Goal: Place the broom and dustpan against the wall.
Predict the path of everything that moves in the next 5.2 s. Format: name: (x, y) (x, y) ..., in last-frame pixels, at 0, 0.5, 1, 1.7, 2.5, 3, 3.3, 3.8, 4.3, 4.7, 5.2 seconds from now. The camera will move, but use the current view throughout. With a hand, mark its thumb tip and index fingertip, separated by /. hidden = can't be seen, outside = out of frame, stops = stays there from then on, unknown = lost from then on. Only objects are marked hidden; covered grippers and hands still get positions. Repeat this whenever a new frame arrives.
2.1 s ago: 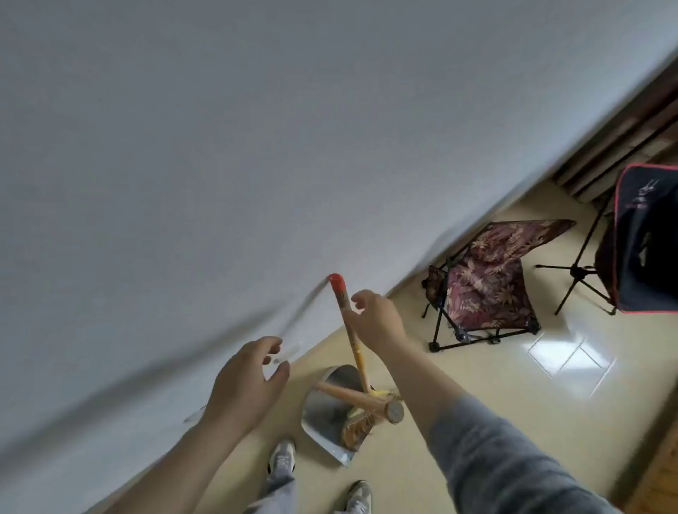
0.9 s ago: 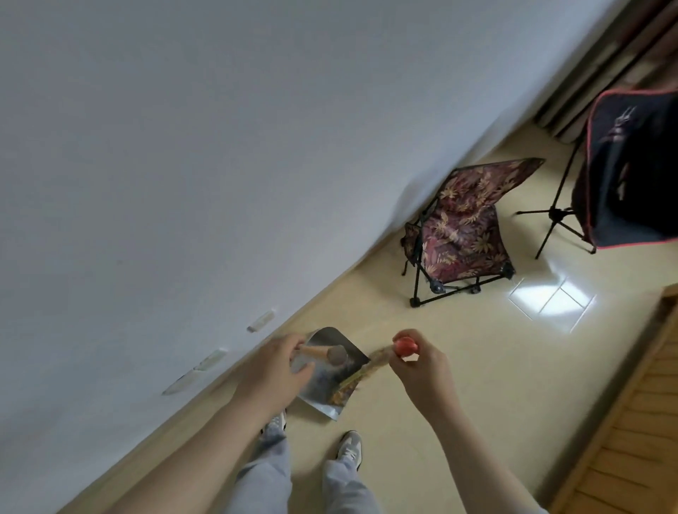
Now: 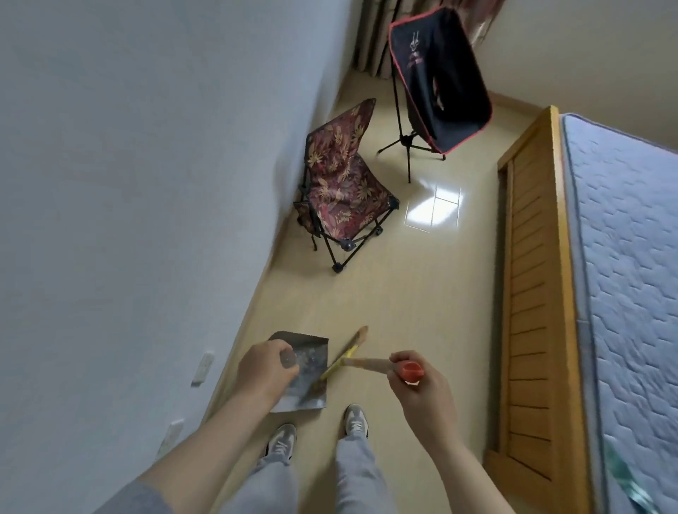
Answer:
red-tipped wooden broom: (355, 362) (419, 477) outside outside hidden hidden hidden hidden hidden hidden hidden
metal dustpan with wooden handle: (301, 373) (336, 425) outside outside outside hidden hidden hidden hidden hidden hidden
left hand: (294, 362)/(294, 353) (340, 411)/(345, 414) outside outside unknown
right hand: (392, 374)/(391, 367) (493, 510)/(503, 512) outside unknown

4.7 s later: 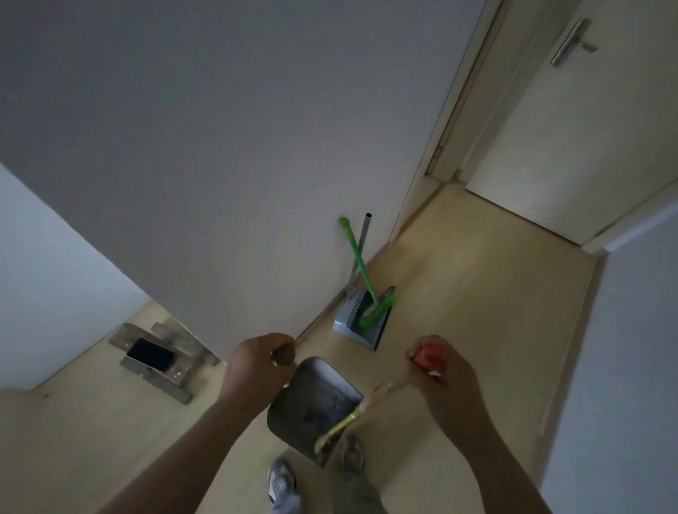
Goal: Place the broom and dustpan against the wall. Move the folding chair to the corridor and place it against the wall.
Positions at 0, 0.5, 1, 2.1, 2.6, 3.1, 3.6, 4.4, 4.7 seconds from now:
red-tipped wooden broom: (369, 402) (364, 350) (363, 351) (316, 351) (307, 346) (309, 347) (309, 347) hidden hidden
metal dustpan with wooden handle: (311, 407) (313, 372) (321, 375) (302, 380) (302, 380) (302, 380) (302, 380) hidden hidden
left hand: (289, 361)/(298, 350) (296, 320)/(303, 320) (312, 321)/(310, 324) (242, 379)/(228, 364) (231, 368)/(217, 355) (222, 354)/(207, 339) (221, 391)/(195, 378) unknown
right hand: (409, 366)/(415, 366) (393, 310)/(395, 305) (388, 309)/(387, 303) (285, 292)/(288, 293) (270, 278)/(277, 269) (275, 291)/(277, 279) (248, 332)/(244, 317) unknown

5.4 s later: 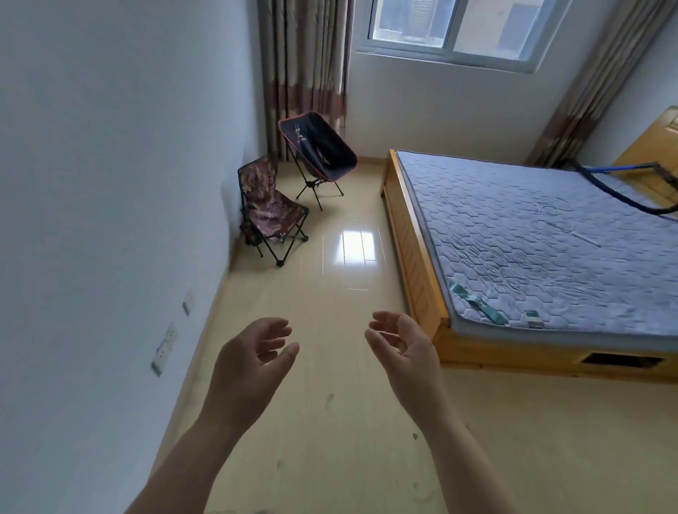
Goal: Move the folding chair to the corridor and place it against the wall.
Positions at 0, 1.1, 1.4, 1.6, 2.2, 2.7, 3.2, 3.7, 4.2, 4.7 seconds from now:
left hand: (296, 347)/(292, 323) (301, 156)/(298, 148) (284, 144)/(281, 137) (269, 133)/(265, 127) (258, 115)/(255, 111) (255, 110)/(253, 106) (243, 111)/(241, 109) (245, 127)/(242, 127) (251, 152)/(248, 153) (253, 162)/(251, 164)
right hand: (367, 330)/(372, 316) (333, 147)/(335, 141) (314, 135)/(313, 130) (297, 126)/(297, 121) (285, 110)/(284, 107) (282, 103)/(281, 102) (266, 108)/(266, 108) (264, 123)/(263, 124) (264, 147)/(262, 148) (262, 158)/(263, 160)

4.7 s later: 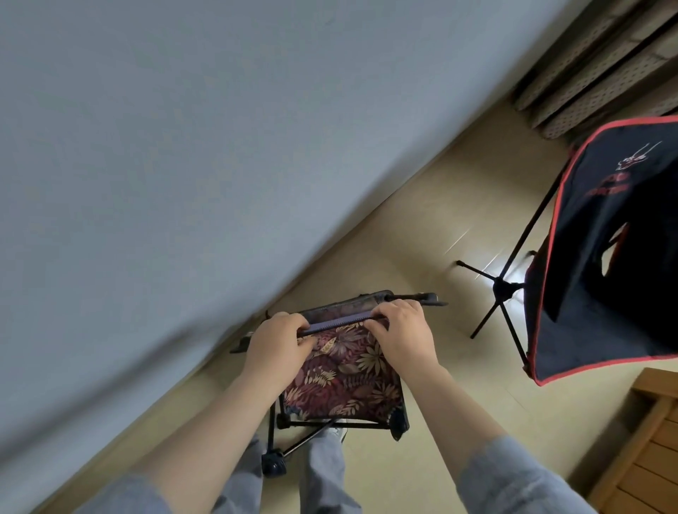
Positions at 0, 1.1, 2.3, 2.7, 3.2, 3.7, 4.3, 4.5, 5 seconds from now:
maroon leaf-patterned folding chair: (341, 371) (355, 410) outside outside outside outside outside outside hidden
left hand: (316, 332)/(310, 323) (321, 497)/outside unknown
right hand: (367, 315)/(373, 310) (431, 503)/outside unknown

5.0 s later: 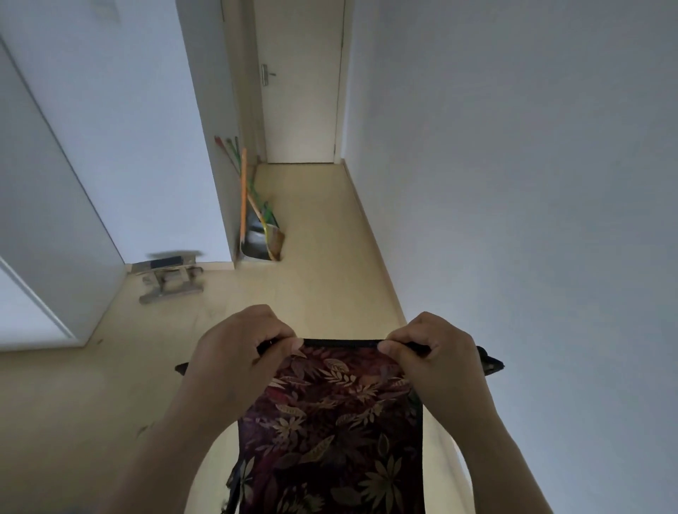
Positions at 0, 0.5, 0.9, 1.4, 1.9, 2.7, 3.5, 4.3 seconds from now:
maroon leaf-patterned folding chair: (334, 429) (326, 276) (317, 209) (334, 159) (325, 134) (335, 104) (315, 92) (317, 86)
left hand: (297, 343)/(296, 355) (299, 227)/(299, 233) (301, 174)/(299, 180) (317, 136)/(317, 137) (311, 115)/(311, 116) (325, 90)/(325, 91) (310, 80)/(309, 83) (317, 75)/(316, 78)
right hand: (382, 342)/(383, 348) (355, 230)/(357, 232) (344, 181)/(344, 182) (351, 138)/(352, 140) (339, 117)/(339, 118) (345, 92)/(345, 92) (327, 84)/(327, 84) (331, 82)/(331, 82)

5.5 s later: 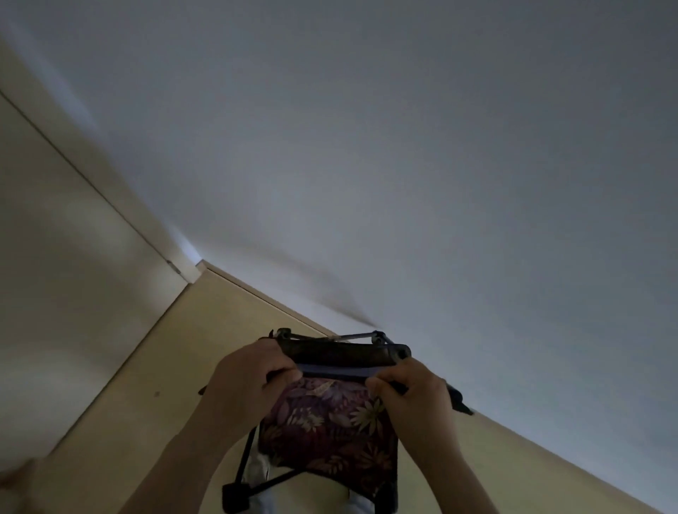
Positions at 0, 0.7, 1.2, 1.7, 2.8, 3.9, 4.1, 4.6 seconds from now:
maroon leaf-patterned folding chair: (328, 419) (285, 411) (308, 408) (322, 386) (339, 356) (333, 399) stops
left hand: (301, 372)/(298, 380) (277, 356)/(272, 360) (292, 371)/(286, 373) (321, 340)/(318, 346) (345, 302)/(347, 298) (354, 336)/(369, 323) (492, 448)/(513, 428) unknown
right hand: (368, 378)/(370, 384) (326, 383)/(322, 386) (331, 396)/(329, 400) (356, 359)/(353, 362) (383, 323)/(387, 317) (434, 420)/(447, 404) outside unknown

